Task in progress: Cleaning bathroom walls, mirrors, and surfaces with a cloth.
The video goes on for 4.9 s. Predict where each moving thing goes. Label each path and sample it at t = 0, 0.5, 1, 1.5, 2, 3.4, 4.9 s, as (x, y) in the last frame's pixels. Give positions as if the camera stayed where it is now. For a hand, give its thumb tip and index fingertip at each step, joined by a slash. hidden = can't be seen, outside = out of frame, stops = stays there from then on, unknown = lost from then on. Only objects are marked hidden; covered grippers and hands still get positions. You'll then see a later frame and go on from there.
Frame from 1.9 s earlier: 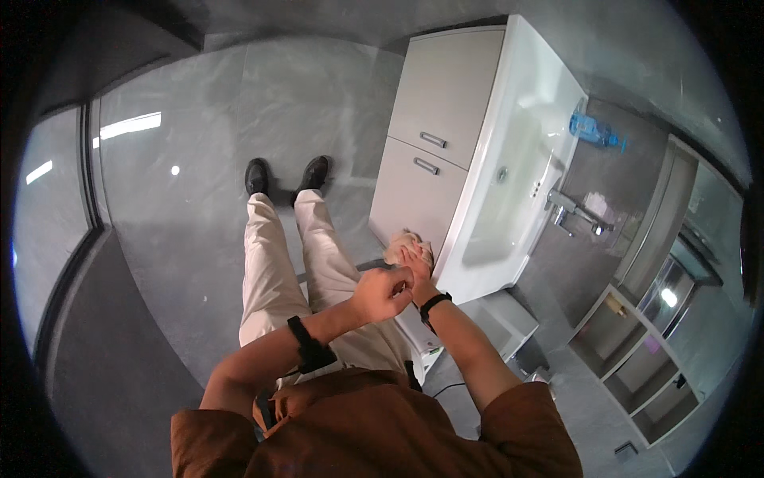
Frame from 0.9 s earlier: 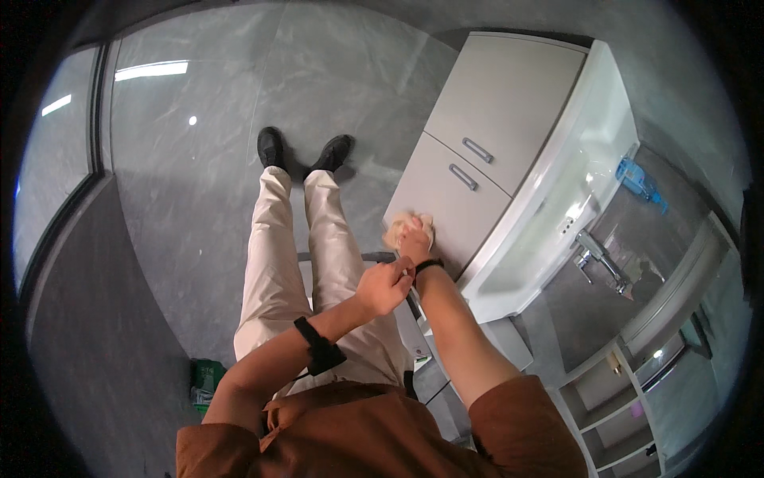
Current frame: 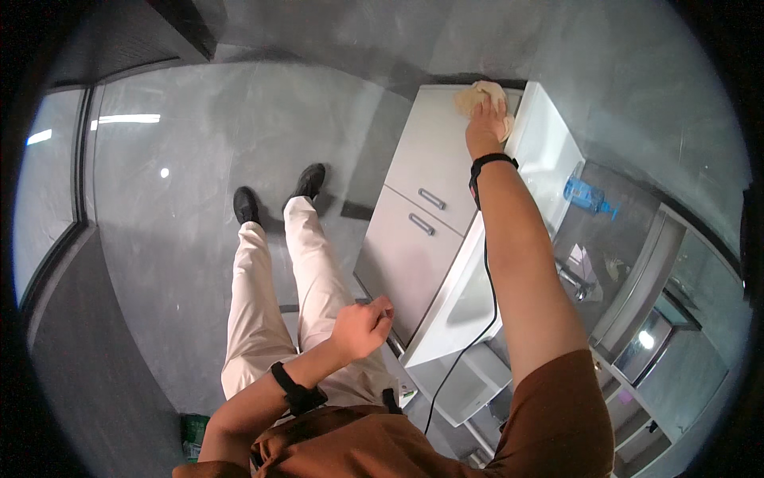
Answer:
beige cloth: (482, 103) (447, 94) (417, 107) (394, 182) (398, 237) (455, 152) (454, 39)
left hand: (385, 311)/(388, 306) (398, 244)/(401, 241) (356, 192)/(362, 192) (396, 129)/(400, 133) (422, 156)/(423, 166) (491, 101)/(488, 111) (470, 70)/(467, 83)
right hand: (480, 127)/(480, 98) (446, 105)/(443, 94) (420, 117)/(414, 108) (396, 197)/(386, 183) (401, 250)/(393, 240) (453, 166)/(452, 156) (459, 60)/(452, 43)

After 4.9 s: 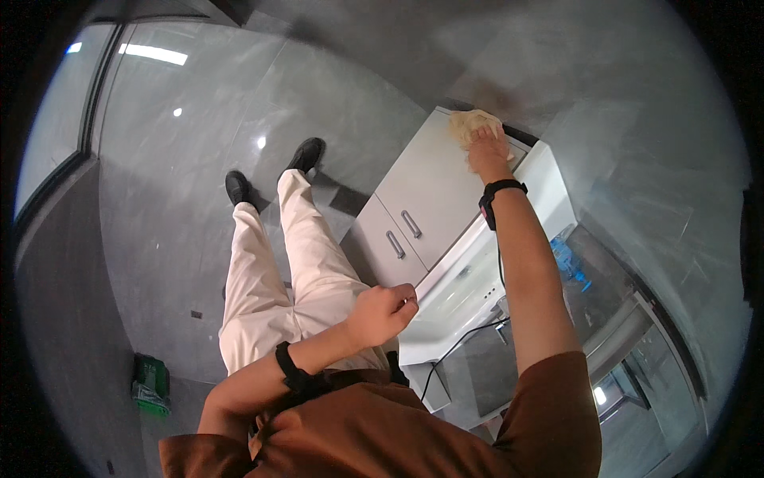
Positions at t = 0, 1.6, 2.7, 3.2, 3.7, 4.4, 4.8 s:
beige cloth: (476, 127) (393, 219) (454, 301) (590, 373) (583, 331) (551, 336) (563, 364)
left hand: (410, 304)/(408, 304) (430, 263)/(426, 264) (467, 434)/(462, 425) (584, 388)/(567, 364) (596, 324)/(591, 316) (561, 327)/(555, 329) (577, 343)/(572, 349)
right hand: (470, 155)/(473, 128) (394, 213)/(390, 212) (462, 308)/(459, 302) (609, 367)/(610, 358) (582, 340)/(580, 325) (549, 344)/(546, 336) (558, 373)/(560, 365)

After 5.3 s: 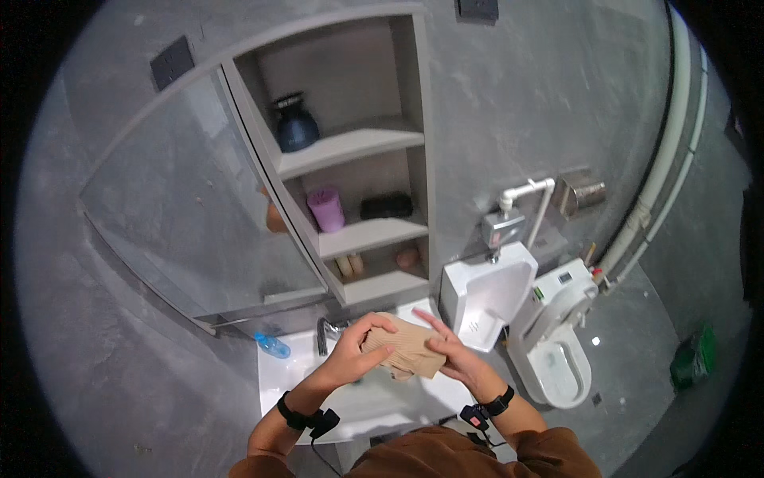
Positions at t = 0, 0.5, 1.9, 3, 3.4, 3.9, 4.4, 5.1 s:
beige cloth: (403, 347) (384, 84) (367, 128) (273, 157) (316, 144) (277, 153) (270, 143) (255, 66)
dark blue electric shaver: (295, 123) (295, 123) (310, 110) (233, 171) (241, 166) (230, 160) (223, 154) (208, 167)
left hand: (392, 348)/(393, 323) (331, 169)/(328, 119) (326, 127)/(313, 108) (235, 193)/(220, 155) (244, 187)/(229, 149) (228, 182)/(213, 141) (221, 177)/(205, 137) (206, 187)/(191, 148)
right hand: (431, 337)/(411, 319) (400, 138)/(391, 108) (364, 149)/(372, 137) (275, 172)/(285, 169) (320, 141)/(337, 142) (284, 150)/(291, 145) (261, 137)/(263, 147) (260, 89)/(256, 84)

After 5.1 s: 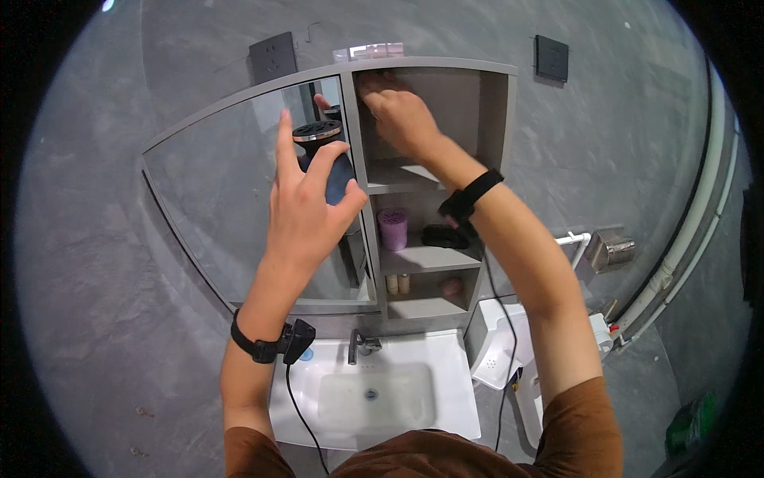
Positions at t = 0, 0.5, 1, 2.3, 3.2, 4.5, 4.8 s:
beige cloth: (380, 85) (427, 75) (474, 83) (464, 169) (505, 289) (470, 352) (471, 353)
dark blue electric shaver: (327, 163) (360, 168) (380, 166) (399, 140) (395, 145) stops
black oblong case: (445, 237) (445, 237) (445, 237) (445, 237) (442, 236) (429, 216) (424, 214)
left hand: (348, 180)/(343, 143) (377, 189)/(376, 153) (396, 187)/(396, 151) (418, 157)/(409, 130) (456, 235)/(453, 215) (417, 230)/(412, 218) (420, 227)/(407, 209)
right hand: (381, 107)/(377, 101) (417, 102)/(423, 98) (453, 106)/(457, 105) (461, 158)/(463, 152) (531, 267)/(522, 241) (491, 342)/(482, 325) (489, 344)/(480, 327)

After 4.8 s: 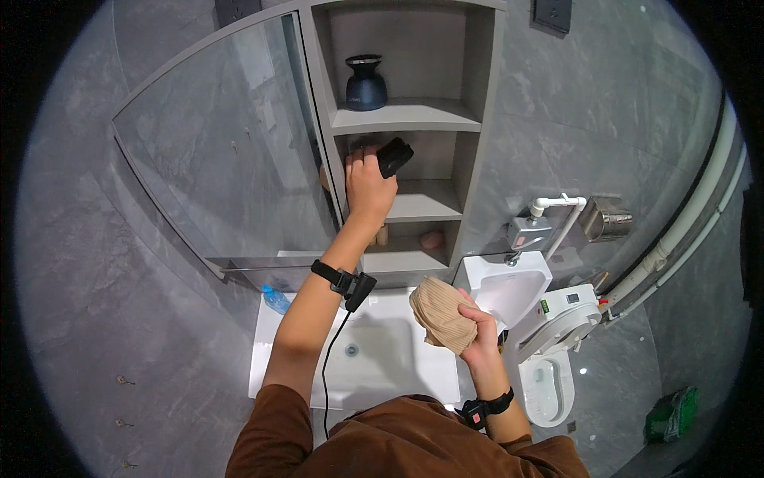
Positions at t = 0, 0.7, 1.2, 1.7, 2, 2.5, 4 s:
beige cloth: (443, 314) (460, 255) (438, 187) (391, 198) (353, 196) (340, 204) (420, 135)
purple container with leaf-pattern lid: hidden hidden (366, 230) (318, 281) (306, 285) (302, 290) (348, 268)
black oblong case: (393, 157) (385, 173) (359, 252) (315, 313) (307, 316) (305, 321) (344, 299)
left hand: (389, 171)/(375, 151) (392, 181)/(366, 155) (383, 242)/(350, 212) (342, 297)/(304, 277) (331, 299)/(294, 280) (323, 305)/(288, 290) (366, 285)/(337, 268)
right hand: (462, 306)/(455, 286) (468, 271)/(476, 245) (410, 205)/(423, 198) (360, 192)/(371, 193) (347, 212)/(353, 192) (351, 176)/(339, 178) (428, 126)/(438, 116)

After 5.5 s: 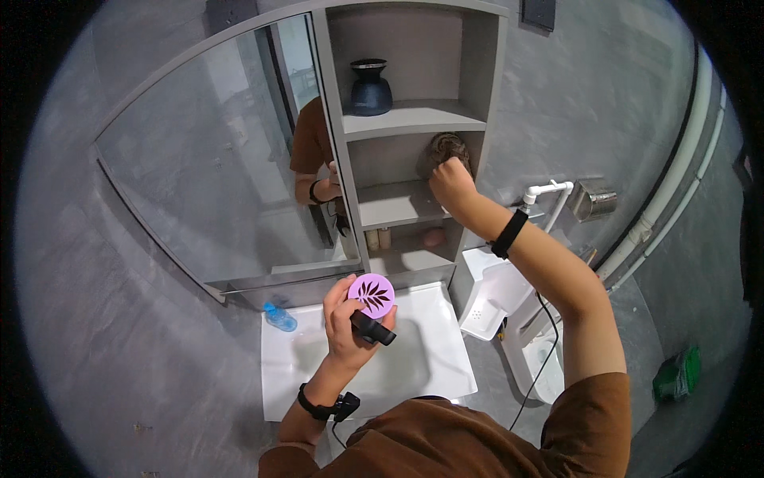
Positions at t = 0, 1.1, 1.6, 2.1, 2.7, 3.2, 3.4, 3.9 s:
beige cloth: (449, 149) (495, 299) (510, 346) (504, 344) (494, 336) (489, 342) (483, 340) (502, 336)
purple container with leaf-pattern lid: (371, 296) (414, 195) (404, 179) (397, 167) (392, 176) stops
black oblong case: (371, 329) (401, 206) (405, 182) (403, 177) (445, 185) (436, 187) stops
left hand: (394, 308)/(364, 298) (430, 216)/(399, 187) (427, 189)/(402, 170) (403, 189)/(399, 164) (460, 202)/(448, 170) (458, 203)/(439, 171) (460, 205)/(442, 169) (454, 239)/(442, 232)
right hand: (443, 187)/(448, 187) (496, 252)/(483, 255) (528, 314)/(513, 309) (521, 311)/(506, 305) (513, 307)/(498, 301) (508, 312)/(494, 305) (505, 311)/(491, 302) (518, 324)/(503, 318)

